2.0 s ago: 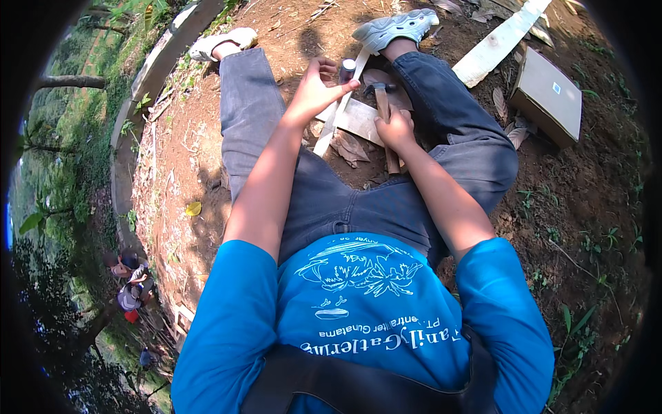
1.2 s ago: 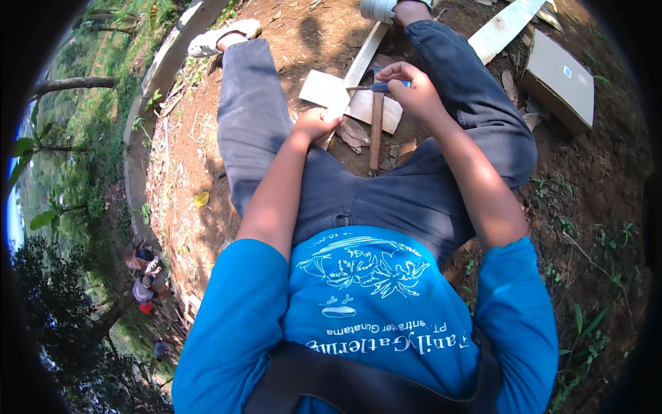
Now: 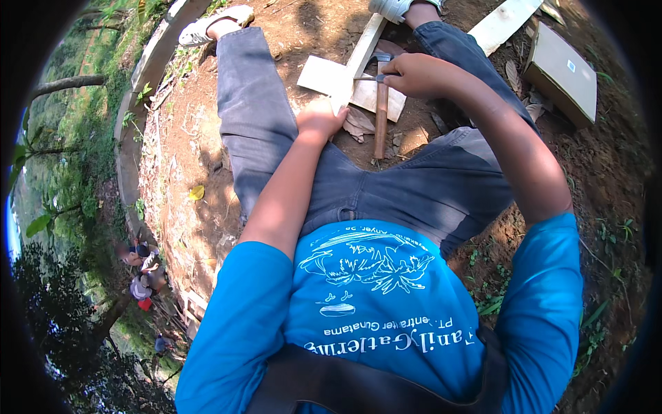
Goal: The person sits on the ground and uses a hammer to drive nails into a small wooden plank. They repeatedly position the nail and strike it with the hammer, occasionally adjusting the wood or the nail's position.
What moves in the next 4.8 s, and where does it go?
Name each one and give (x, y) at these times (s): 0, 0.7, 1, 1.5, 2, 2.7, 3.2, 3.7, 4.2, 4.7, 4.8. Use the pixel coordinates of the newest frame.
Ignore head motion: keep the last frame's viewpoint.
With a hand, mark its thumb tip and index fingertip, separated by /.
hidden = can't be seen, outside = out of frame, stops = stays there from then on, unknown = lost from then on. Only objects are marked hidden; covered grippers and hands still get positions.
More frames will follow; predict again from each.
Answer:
claw hammer with wooden handle: (382, 106) (382, 106) (382, 106) (382, 106) (382, 106) (374, 103) (382, 84) (557, 111) (630, 173) (572, 152) (428, 126)
blue-handled screwdriver: (380, 79) (405, 76) (391, 75) (377, 62) (374, 61) (357, 59) (354, 61) (362, 58) (363, 57) (367, 58) (378, 58)
left hand: (349, 110)/(328, 107) (339, 109)/(317, 101) (345, 99)/(328, 81) (359, 68)/(367, 59) (358, 71)/(364, 64) (360, 72)/(365, 64) (358, 73)/(359, 65) (359, 68)/(364, 58) (362, 67)/(367, 56) (357, 70)/(369, 56) (366, 67)/(379, 53)
right hand: (387, 78)/(385, 77) (419, 83)/(412, 77) (387, 77)/(387, 74) (375, 56)/(375, 61) (363, 61)/(370, 61) (364, 87)/(386, 75) (373, 89)/(392, 80) (521, 113)/(496, 81) (586, 162)/(573, 108) (522, 144)/(514, 111) (437, 121)/(436, 103)

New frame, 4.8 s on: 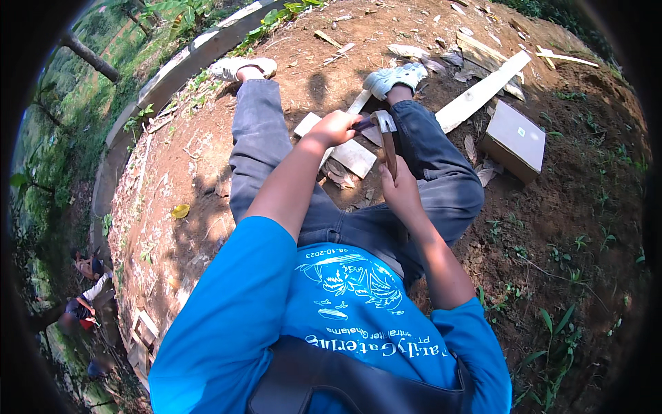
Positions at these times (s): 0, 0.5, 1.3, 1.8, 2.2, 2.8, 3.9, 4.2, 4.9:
claw hammer with wooden handle: (391, 157) (424, 149) (429, 129) (473, 139) (494, 156) (428, 148) (496, 130) (402, 152) (386, 160)
blue-handled screwdriver: (358, 125) (353, 127) (348, 124) (349, 127) (346, 125) (346, 125) (343, 120) (342, 118) (348, 119)
left hand: (348, 131)/(359, 122) (345, 131)/(354, 123) (342, 132)/(352, 124) (341, 134)/(351, 125) (337, 133)/(348, 126) (342, 132)/(343, 128) (360, 123)/(349, 123) (357, 118)/(350, 118) (364, 124)/(356, 124)
right hand: (397, 158)/(397, 148) (420, 142)/(414, 144) (418, 141)/(411, 145) (446, 137)/(435, 141) (466, 147)/(451, 154) (413, 155)/(407, 161) (469, 121)/(459, 108) (393, 138)/(389, 137) (390, 131)/(387, 141)

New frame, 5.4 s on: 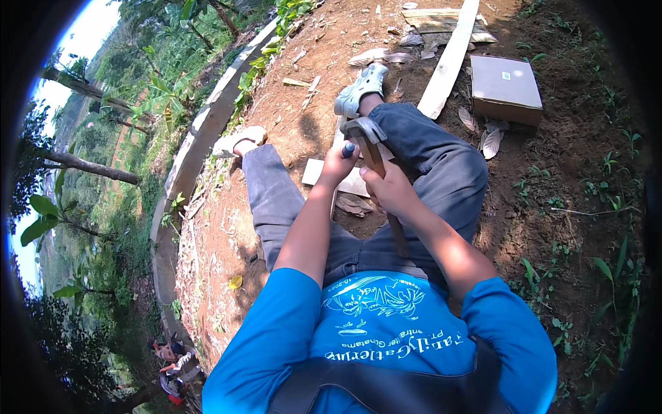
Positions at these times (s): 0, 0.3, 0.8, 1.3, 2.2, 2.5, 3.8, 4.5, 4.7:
claw hammer with wooden handle: (379, 174) (396, 164) (379, 172) (372, 183) stops
blue-handled screwdriver: (346, 152) (314, 147) (353, 156) (350, 155) (378, 176) (381, 184) (324, 149) stops
left hand: (362, 149)/(357, 151) (331, 139)/(327, 147) (362, 160)/(355, 153) (346, 194)/(326, 192) (344, 196)/(328, 191) (345, 195)/(330, 189) (338, 154)/(332, 151) stops
right hand: (366, 171)/(364, 171) (385, 149)/(393, 170) (363, 157)/(366, 160) (349, 137)/(343, 138) (395, 177)/(388, 176) (396, 192)/(394, 184) (368, 159)/(368, 167) (359, 170)/(360, 176) (359, 171)/(360, 177)

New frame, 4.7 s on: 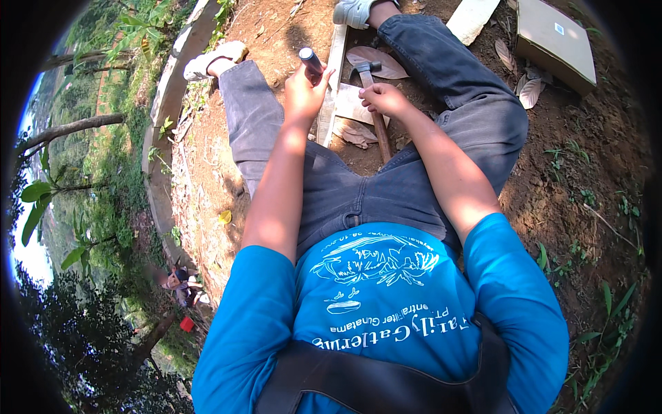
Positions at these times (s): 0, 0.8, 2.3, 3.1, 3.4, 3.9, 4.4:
claw hammer with wooden handle: (374, 108) (386, 85) (394, 115) (420, 73) (448, 62) (411, 81) (585, 48)
blue-handled screwdriver: (313, 67) (332, 64) (342, 68) (340, 63) stops
left hand: (331, 72)/(323, 69) (344, 71)/(335, 64) stops
right hand: (358, 91)/(359, 97) (379, 91)/(389, 82) (372, 98)/(373, 81) (395, 53)/(391, 50) (428, 32)/(411, 23) (388, 62)/(387, 66) outside

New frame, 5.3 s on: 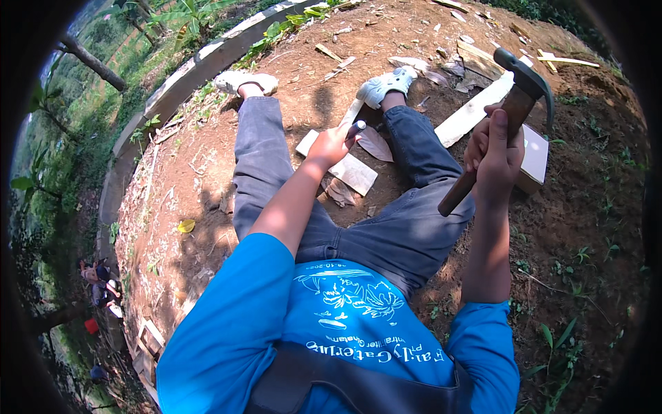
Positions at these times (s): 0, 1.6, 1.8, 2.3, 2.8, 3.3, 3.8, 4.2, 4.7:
claw hammer with wooden handle: (503, 126) (400, 162) (509, 125) (437, 130) (491, 139) (398, 159) (399, 163) (384, 160) (359, 176)
blue-handled screwdriver: (354, 131) (363, 129) (355, 130) (353, 129) (355, 129) (359, 127) (357, 131) (355, 123) (336, 116)
left hand: (360, 136)/(351, 130) (369, 136)/(361, 129) (360, 136)/(351, 130) (357, 134)/(350, 129) (361, 135)/(352, 130) (366, 133)/(357, 127) (362, 136)/(356, 129) (374, 127)/(362, 131) (357, 117)/(346, 124)
right hand: (496, 115)/(479, 115) (395, 142)/(399, 149) (502, 107)/(485, 110) (417, 122)/(417, 137) (469, 124)/(458, 133) (398, 133)/(402, 141) (381, 139)/(389, 147) (373, 147)/(378, 149) (335, 169)/(343, 156)

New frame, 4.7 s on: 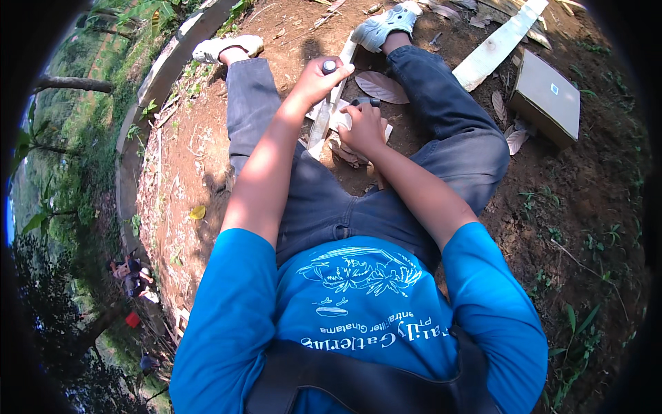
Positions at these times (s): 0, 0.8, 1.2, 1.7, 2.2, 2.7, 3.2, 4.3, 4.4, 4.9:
claw hammer with wooden handle: (368, 132) (364, 136) (364, 136) (364, 136) (364, 136) (364, 136) (364, 136) (414, 100) (426, 107) (479, 62)
blue-handled screwdriver: (328, 71) (279, 94) (281, 80) (295, 92) (329, 78) (338, 78) (334, 77) (322, 69) (329, 69) (340, 71)
long narrow wooden strip: (328, 107) (332, 94) (338, 94) (342, 100) (346, 101) (344, 102) (341, 101) stops
left hand: (353, 68)/(341, 78) (254, 69)/(256, 81) (266, 54)/(264, 68) (288, 66)/(286, 80) (342, 59)/(336, 72) (354, 61)/(347, 72) (348, 58)/(342, 71) (339, 56)/(337, 74) (344, 58)/(341, 75) (360, 66)/(355, 73)
right hand: (340, 128)/(347, 111) (306, 138)/(315, 138) (308, 136)/(327, 132) (306, 136)/(311, 137) (309, 137)/(320, 144) (311, 135)/(320, 147) (312, 136)/(325, 146) (399, 84)/(406, 70) (404, 95)/(410, 68) (450, 71)/(446, 37)

